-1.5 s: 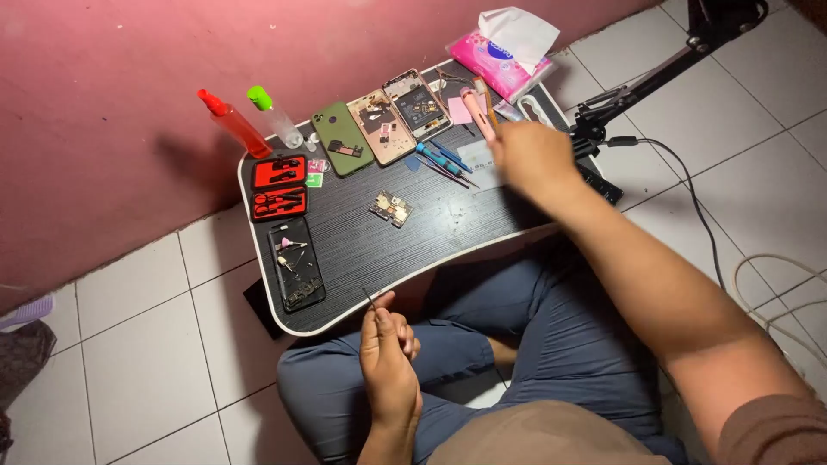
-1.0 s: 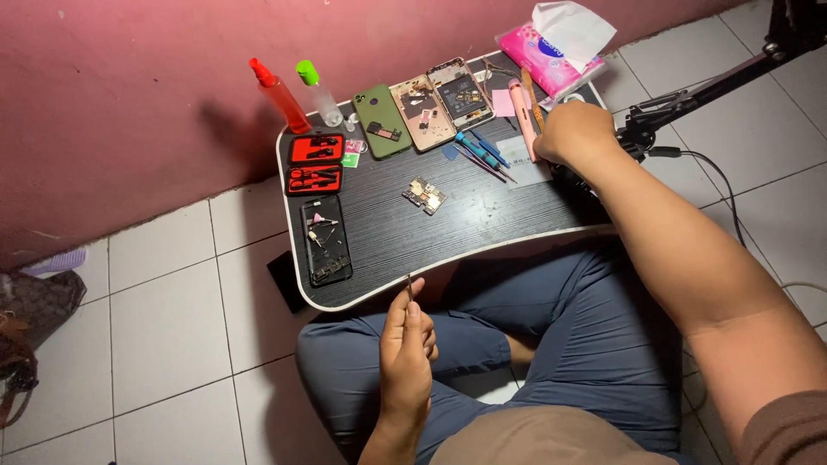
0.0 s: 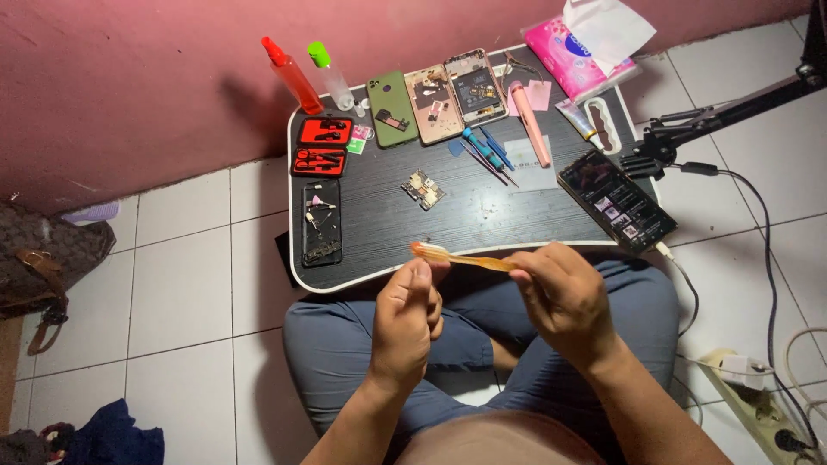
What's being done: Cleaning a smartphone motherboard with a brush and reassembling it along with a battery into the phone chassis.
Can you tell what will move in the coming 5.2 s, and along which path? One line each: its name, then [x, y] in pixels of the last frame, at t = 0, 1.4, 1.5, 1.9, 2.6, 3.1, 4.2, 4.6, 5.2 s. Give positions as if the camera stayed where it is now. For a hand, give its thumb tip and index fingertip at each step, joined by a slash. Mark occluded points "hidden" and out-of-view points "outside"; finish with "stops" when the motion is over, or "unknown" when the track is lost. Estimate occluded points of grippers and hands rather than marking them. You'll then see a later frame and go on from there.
orange toothbrush: [470, 260] [566, 207] [565, 207] [505, 206] [417, 167] [437, 132] [418, 235] [426, 219] [412, 223]
smartphone motherboard: [423, 190] [423, 190] [423, 190] [423, 190] [423, 190] [411, 185] [390, 207] stops
left hand: [420, 266]/[449, 266] [550, 87]/[528, 95] [560, 83]/[532, 94] [486, 226]/[473, 238] [361, 196]/[359, 177] [347, 198]/[352, 180] [347, 202]/[385, 179] [341, 205]/[389, 177] [337, 205]/[391, 177]
right hand: [510, 271]/[509, 265] [576, 227]/[550, 217] [577, 226]/[551, 217] [520, 228]/[515, 230] [411, 215]/[437, 208] [421, 199]/[447, 185] [446, 259]/[429, 237] [456, 245]/[438, 221] [439, 244]/[423, 225]

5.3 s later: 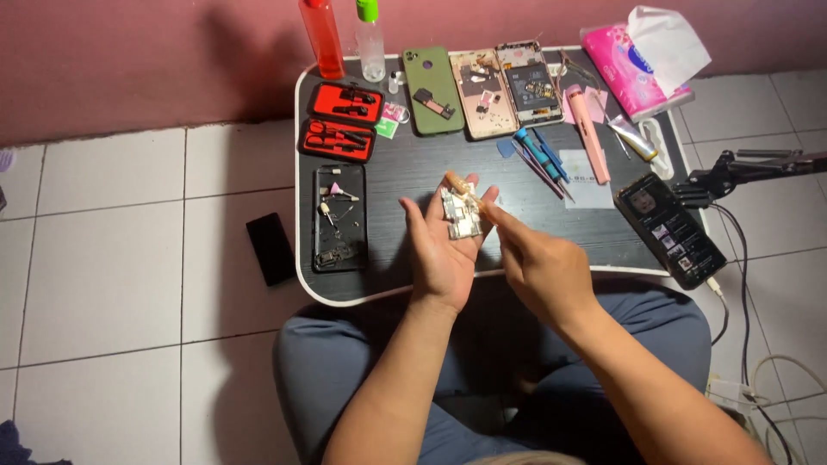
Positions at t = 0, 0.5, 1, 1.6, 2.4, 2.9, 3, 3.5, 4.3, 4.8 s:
orange toothbrush: [483, 207] [479, 229] [548, 208] [564, 242] [493, 260] [490, 271] [492, 266] [549, 222] [554, 214] [553, 208]
smartphone motherboard: [461, 213] [457, 209] [485, 205] stops
clear bottle with green cap: [371, 39] [371, 39] [371, 39] [364, 24] [453, 233] [441, 247] [458, 252] [435, 87] [365, 16] [374, 38]
left hand: [393, 198]/[448, 171] [386, 192]/[441, 171] [474, 196]/[468, 183] [383, 33]/outside [481, 240]/[469, 216] [471, 255]/[458, 229] [482, 267]/[468, 241] [463, 79]/[468, 66] [368, 23]/outside [425, 107]/[401, 111]
right hand: [506, 234]/[490, 210] [506, 259]/[488, 232] [562, 240]/[557, 213] [573, 268]/[577, 240] [519, 288]/[494, 264] [521, 292]/[493, 274] [518, 288]/[491, 270] [573, 260]/[549, 233] [572, 256]/[554, 227] [574, 251]/[555, 224]

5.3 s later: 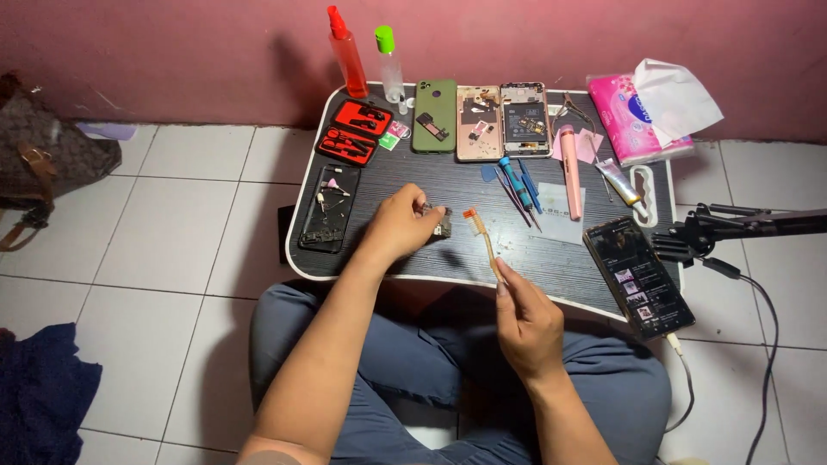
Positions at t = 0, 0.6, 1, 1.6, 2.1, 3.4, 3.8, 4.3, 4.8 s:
orange toothbrush: [488, 248] [435, 251] [430, 250] [452, 249] [462, 227] [469, 238] [458, 233] [433, 251] [455, 248]
smartphone motherboard: [437, 221] [423, 211] [424, 219] [427, 223] [417, 214] [405, 212] [410, 217] [417, 217] [411, 211]
left hand: [440, 216]/[424, 211] [395, 181]/[456, 181] [382, 183]/[461, 186] [382, 185]/[461, 186] [374, 181]/[455, 178] [359, 187]/[438, 169] [367, 186]/[447, 173] [373, 182]/[457, 176] [364, 186]/[443, 170]
right hand: [501, 284]/[495, 258] [457, 294]/[445, 258] [441, 281]/[431, 259] [463, 281]/[452, 257] [460, 276]/[448, 255] [485, 282]/[477, 250] [474, 273]/[467, 243] [451, 283]/[440, 260] [472, 290]/[465, 262]

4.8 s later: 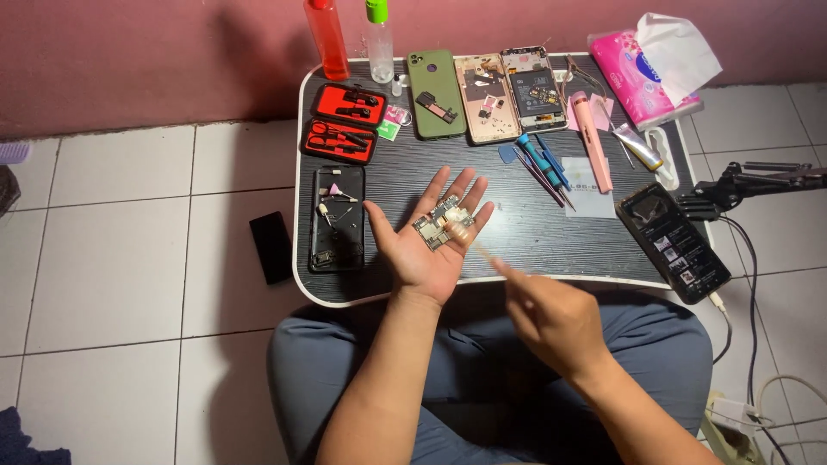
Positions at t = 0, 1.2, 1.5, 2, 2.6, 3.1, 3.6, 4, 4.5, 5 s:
orange toothbrush: [483, 252] [478, 261] [476, 259] [631, 120] [610, 125] stops
smartphone motherboard: [443, 222] [439, 221] [435, 220] [425, 216] [439, 227] [479, 171] [504, 138] [499, 135] stops
left hand: [361, 197]/[445, 165] [358, 195]/[440, 164] [352, 197]/[433, 163] [354, 194]/[419, 165] [363, 191]/[433, 170] [395, 132]/[448, 125] [489, 163]/[479, 107] [484, 161]/[478, 111] [488, 163]/[484, 112] [488, 154]/[476, 106]
right hand: [508, 292]/[498, 265] [499, 294]/[487, 274] [504, 291]/[489, 268] [645, 142]/[650, 151] [502, 226]/[499, 181] [489, 195]/[495, 150] [507, 167]/[522, 117] stops

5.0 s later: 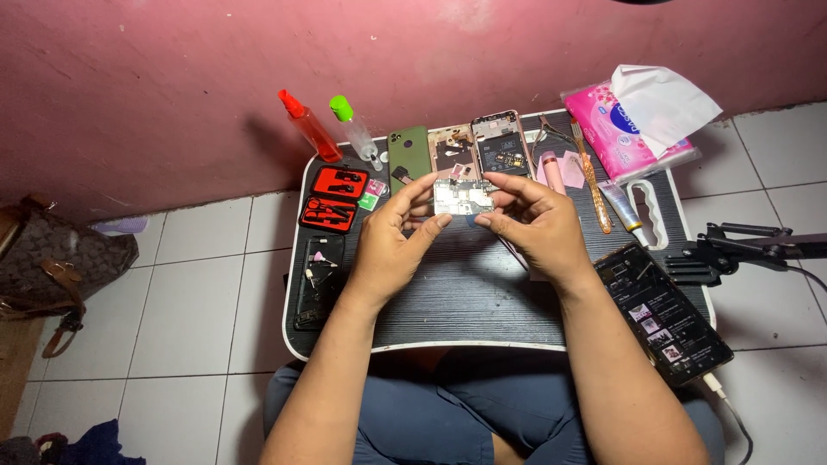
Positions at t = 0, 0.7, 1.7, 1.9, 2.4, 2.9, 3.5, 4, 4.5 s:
smartphone motherboard: [463, 198] [458, 202] [459, 209] [456, 206] [446, 196] [451, 189] [456, 189] [425, 233] [414, 265]
left hand: [445, 220]/[433, 176] [474, 245]/[453, 168] [447, 246]/[405, 151] [442, 238]/[395, 151] [421, 211]/[378, 159] [444, 229]/[396, 172] [449, 239]/[397, 178] [435, 268]/[384, 207] [433, 303]/[388, 248]
right hand: [479, 224]/[493, 177] [465, 221]/[446, 206] [492, 199]/[478, 208] [488, 197]/[479, 208] [473, 212]/[468, 223] [480, 199]/[475, 207] [477, 200]/[470, 215] [445, 259]/[448, 262] [449, 332]/[452, 320]

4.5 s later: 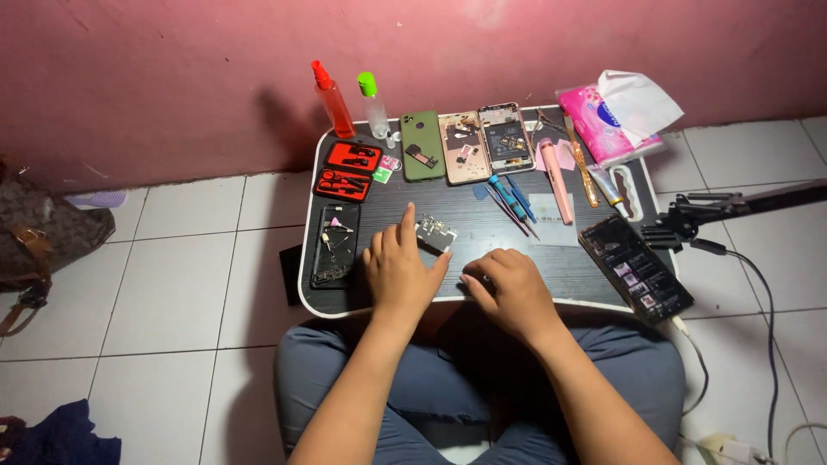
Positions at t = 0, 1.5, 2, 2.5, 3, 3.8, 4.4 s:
phone chassis with battery: [505, 137] [505, 137] [505, 130] [510, 133] [519, 131] [527, 114] [499, 171]
small metal shield plates: [512, 145] [512, 145] hidden hidden hidden [535, 120] hidden
left hand: [446, 259]/[410, 207] [477, 374]/[507, 325] [436, 233]/[460, 242] [414, 218]/[442, 221] [406, 215]/[434, 214] [430, 223]/[437, 202] [431, 206]/[432, 187]
right hand: [465, 279]/[467, 269] [496, 270]/[498, 242] [500, 151]/[505, 90] [510, 163]/[505, 99] [518, 145]/[519, 92] [527, 126]/[541, 88] [502, 185]/[513, 138]

